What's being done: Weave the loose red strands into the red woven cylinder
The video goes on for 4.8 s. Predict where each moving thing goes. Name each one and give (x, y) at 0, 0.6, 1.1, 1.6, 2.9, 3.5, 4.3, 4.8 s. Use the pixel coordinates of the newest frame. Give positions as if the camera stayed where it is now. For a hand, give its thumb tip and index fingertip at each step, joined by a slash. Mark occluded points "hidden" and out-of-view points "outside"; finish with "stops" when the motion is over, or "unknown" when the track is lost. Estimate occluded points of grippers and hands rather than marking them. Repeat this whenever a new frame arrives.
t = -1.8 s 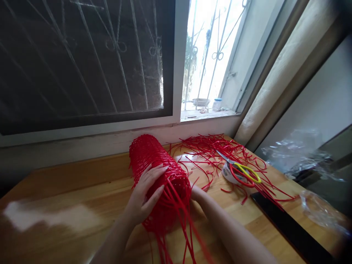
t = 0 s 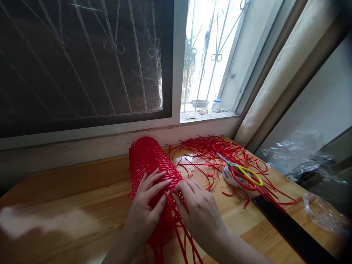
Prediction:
red woven cylinder basket: (154, 182) (154, 182) (155, 182) (154, 182) (154, 182) (154, 179) (157, 180) (164, 175)
left hand: (164, 195)/(172, 183) (163, 192)/(169, 180) (162, 192)/(168, 179) (159, 190)/(164, 174) (158, 190)/(166, 180) (154, 198)/(161, 181) (151, 190)/(140, 178) (162, 207)/(149, 168)
right hand: (177, 192)/(176, 196) (176, 198)/(174, 196) (183, 194)/(180, 190) (180, 196)/(175, 187) (203, 200)/(192, 175) outside (199, 225)/(196, 217) (191, 176)/(184, 169)

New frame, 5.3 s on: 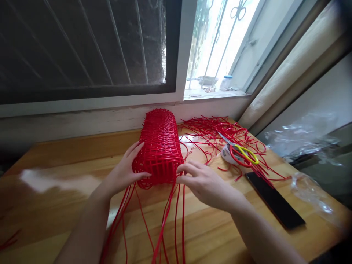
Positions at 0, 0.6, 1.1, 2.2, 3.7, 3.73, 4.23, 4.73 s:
red woven cylinder basket: (159, 148) (159, 148) (159, 148) (159, 148) (157, 148) (157, 148) (157, 147) (152, 150)
long red weaving strand: (183, 213) (205, 209) (146, 197) (202, 190) (198, 202) (198, 202) (174, 177) (121, 181)
left hand: (151, 172)/(146, 143) (166, 181)/(167, 180) (178, 181)/(177, 175) (181, 188)/(179, 190) (162, 179)/(164, 171) (161, 179)/(164, 171) (159, 175)/(159, 178) (109, 188)/(107, 187)
right hand: (190, 179)/(181, 185) (188, 176)/(190, 176) (185, 176)/(184, 177) (192, 165)/(195, 172) (185, 188)/(191, 193) (184, 187)/(190, 192) (180, 175)/(185, 181) (186, 167)/(178, 164)

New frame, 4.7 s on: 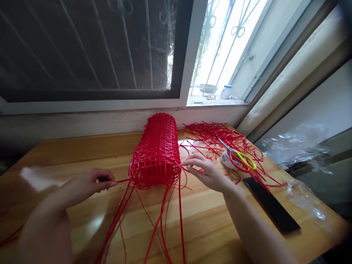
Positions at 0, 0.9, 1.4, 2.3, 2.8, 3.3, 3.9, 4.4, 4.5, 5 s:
red woven cylinder basket: (157, 151) (157, 152) (157, 152) (167, 153) (172, 151) stops
long red weaving strand: (128, 180) (126, 171) (124, 172) (146, 153) (159, 156) (167, 163) (204, 152) (205, 186) (204, 187) (199, 189)
left hand: (114, 187)/(112, 186) (112, 165)/(114, 165) (117, 167)/(117, 163) (143, 151)/(143, 154) (154, 155)/(155, 158) (157, 156)/(162, 160) (175, 178)/(171, 164) (174, 179)/(174, 178) (174, 180)/(175, 178) (175, 178)/(173, 181)
right hand: (189, 169)/(181, 165) (183, 176)/(173, 162) (188, 168)/(181, 165) (186, 160)/(179, 163) (164, 192)/(169, 192) (173, 173)/(176, 172) (200, 157)/(193, 152) (198, 177)/(206, 183) (197, 179)/(203, 184) (190, 177)/(189, 182)

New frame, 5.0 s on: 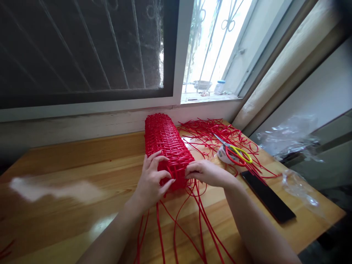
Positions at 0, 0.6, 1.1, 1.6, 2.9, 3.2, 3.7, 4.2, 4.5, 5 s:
long red weaving strand: (197, 187) (188, 188) (181, 194) (178, 190) (129, 184) (129, 188) (124, 189) (126, 175) (125, 176) (126, 178)
left hand: (172, 178)/(171, 182) (169, 180)/(170, 182) (170, 186)/(165, 184) (165, 179)/(165, 183) (96, 188)/(96, 190) (99, 182)/(101, 185) (119, 187)/(127, 189) (128, 171)/(131, 172) (128, 171)/(133, 169) (130, 173)/(133, 173)
right hand: (188, 176)/(187, 181) (183, 178)/(186, 180) (182, 185)/(186, 187) (184, 187)/(187, 190) (172, 174)/(178, 181) (180, 186)/(175, 182) (180, 184)/(181, 186) (195, 172)/(189, 167) (236, 172)/(238, 168) (253, 193)/(270, 183)

